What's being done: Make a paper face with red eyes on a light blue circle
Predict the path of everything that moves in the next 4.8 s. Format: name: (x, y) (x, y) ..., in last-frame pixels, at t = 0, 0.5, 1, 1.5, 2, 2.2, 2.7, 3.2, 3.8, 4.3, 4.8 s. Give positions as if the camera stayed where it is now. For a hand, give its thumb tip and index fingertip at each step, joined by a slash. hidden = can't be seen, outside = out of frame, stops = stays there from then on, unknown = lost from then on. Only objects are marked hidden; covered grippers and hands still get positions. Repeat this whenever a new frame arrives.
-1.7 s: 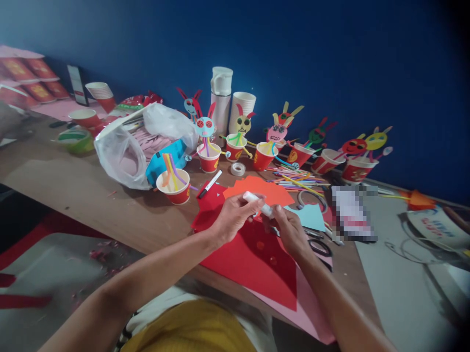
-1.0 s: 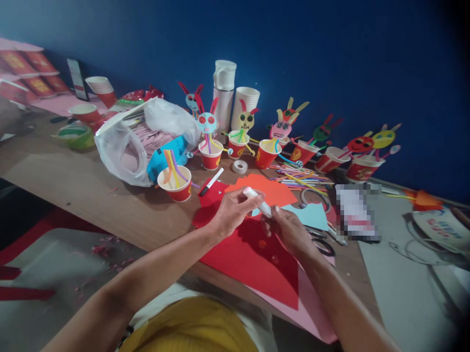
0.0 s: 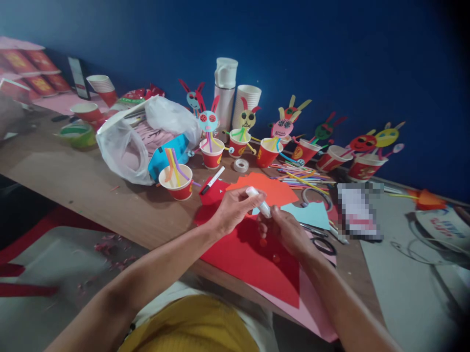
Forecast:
white glue stick: (259, 201) (262, 199) (241, 182) (232, 179) (243, 188) (246, 191) (250, 193) (250, 199) (241, 168) (231, 167) (231, 167)
clear glue stick cap: hidden hidden hidden (256, 194) (267, 185) (266, 187) (261, 190) (257, 198) (247, 163) (233, 160) (232, 161)
light blue paper circle: (256, 210) (256, 210) (256, 210) (256, 210) (256, 210) (256, 210) (256, 210) (256, 210) (256, 210) (256, 210) (247, 205)
left hand: (266, 197)/(266, 199) (268, 199)/(267, 191) (252, 182)/(252, 182) (236, 187)/(240, 182) (243, 194)/(246, 188) (246, 196)/(250, 192) (246, 199)/(248, 196) (246, 205)/(252, 202) (210, 163)/(220, 160) (212, 162)/(225, 164) (222, 167)/(229, 168)
right hand: (275, 206)/(264, 225) (263, 212)/(269, 212) (268, 228)/(265, 228) (269, 201)/(267, 194) (264, 188)/(263, 183) (269, 188)/(269, 182) (263, 192)/(261, 180) (259, 201)/(255, 196) (248, 163)/(244, 155) (233, 163)/(232, 155) (241, 195)/(242, 198)

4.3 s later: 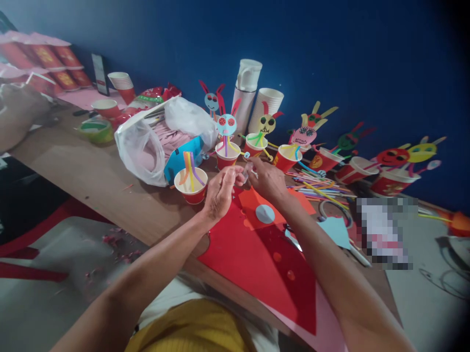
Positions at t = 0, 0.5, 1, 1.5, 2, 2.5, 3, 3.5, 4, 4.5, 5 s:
light blue paper circle: (265, 214) (260, 215) (261, 210) (261, 210) (262, 209) (269, 218) (266, 210) (269, 211) (268, 215) (262, 220) (257, 224)
small red-orange paper eye: hidden hidden hidden hidden hidden hidden hidden hidden (290, 210) (281, 212) (259, 218)
left hand: (232, 169)/(244, 171) (242, 175)/(248, 176) (247, 180)/(252, 183) (247, 182)/(253, 184) (249, 184)/(254, 187) (254, 190)/(255, 198) (269, 215)/(263, 217) (269, 219)/(266, 222) (268, 225)/(270, 220) (263, 247)/(261, 235) (267, 268)/(258, 245)
right hand: (249, 169)/(248, 160) (257, 205)/(257, 207) (249, 222)/(252, 224) (248, 220)/(251, 223) (252, 221)/(254, 225) (262, 211)/(258, 218) (273, 212)/(265, 217) (271, 219)/(269, 226) (294, 209)/(289, 211) (285, 212)/(284, 214) (264, 218)/(263, 224)

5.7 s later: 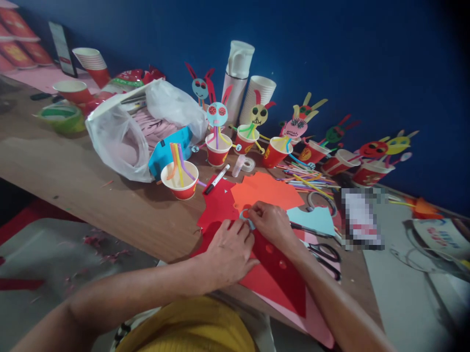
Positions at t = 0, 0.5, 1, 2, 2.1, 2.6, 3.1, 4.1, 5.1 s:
right hand: (252, 210)/(253, 216) (253, 211)/(254, 215) (254, 211)/(255, 214) (254, 211)/(255, 215) (257, 208)/(257, 211) (258, 218)/(249, 214) (259, 217)/(247, 214) (256, 216)/(246, 214) (250, 206)/(246, 206)

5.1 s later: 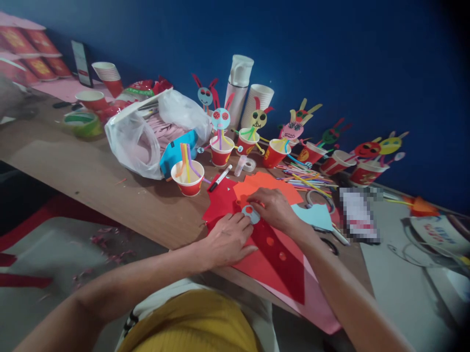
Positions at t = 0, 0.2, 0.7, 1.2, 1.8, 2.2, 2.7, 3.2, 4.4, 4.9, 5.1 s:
small red-orange paper eye: hidden hidden hidden hidden (254, 204) (258, 214) (264, 211) (267, 208) (261, 207) stops
left hand: (259, 249)/(253, 230) (260, 249)/(250, 233) (259, 248)/(249, 235) (259, 245)/(253, 232) (248, 216)/(248, 220) (258, 214)/(254, 217) (262, 210)/(258, 214) (258, 205)/(256, 211) (262, 239)/(253, 232) (267, 245)/(257, 230) (267, 245)/(256, 230)
right hand: (251, 202)/(248, 202) (245, 202)/(244, 202) (242, 202)/(244, 204) (244, 199)/(244, 201) (262, 204)/(259, 208) (265, 213)/(264, 220) (269, 209)/(272, 217) (271, 204)/(272, 210) (268, 205)/(264, 211) (266, 208)/(267, 216) (264, 209)/(266, 218)

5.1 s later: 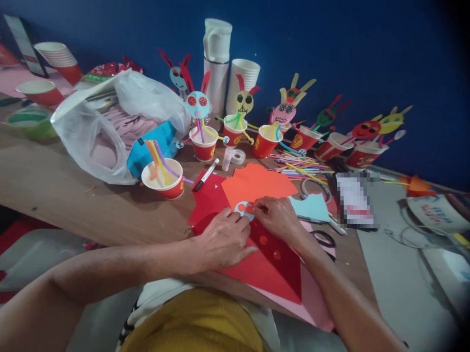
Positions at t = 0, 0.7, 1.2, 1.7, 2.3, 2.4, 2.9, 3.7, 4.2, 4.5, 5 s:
left hand: (258, 248)/(247, 231) (258, 248)/(248, 230) (259, 246)/(248, 229) (260, 247)/(248, 229) (260, 247)/(248, 229) (259, 247)/(247, 229) (259, 250)/(246, 232) (260, 257)/(244, 236) stops
right hand: (255, 206)/(258, 215) (255, 207)/(259, 215) (253, 207)/(258, 214) (264, 201)/(264, 202) (267, 214)/(257, 211) (267, 216)/(257, 212) (265, 218)/(254, 215) (263, 222)/(251, 214) (261, 224)/(251, 216) stops

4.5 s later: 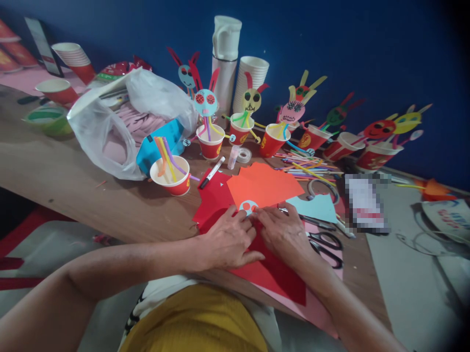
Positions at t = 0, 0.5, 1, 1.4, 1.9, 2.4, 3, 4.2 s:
right hand: (265, 224)/(255, 216) (266, 223)/(255, 217) (266, 221)/(256, 213) (270, 223)/(258, 220) (272, 221)/(261, 218) (274, 217)/(266, 217) (263, 211)/(252, 205) (257, 206)/(254, 205)

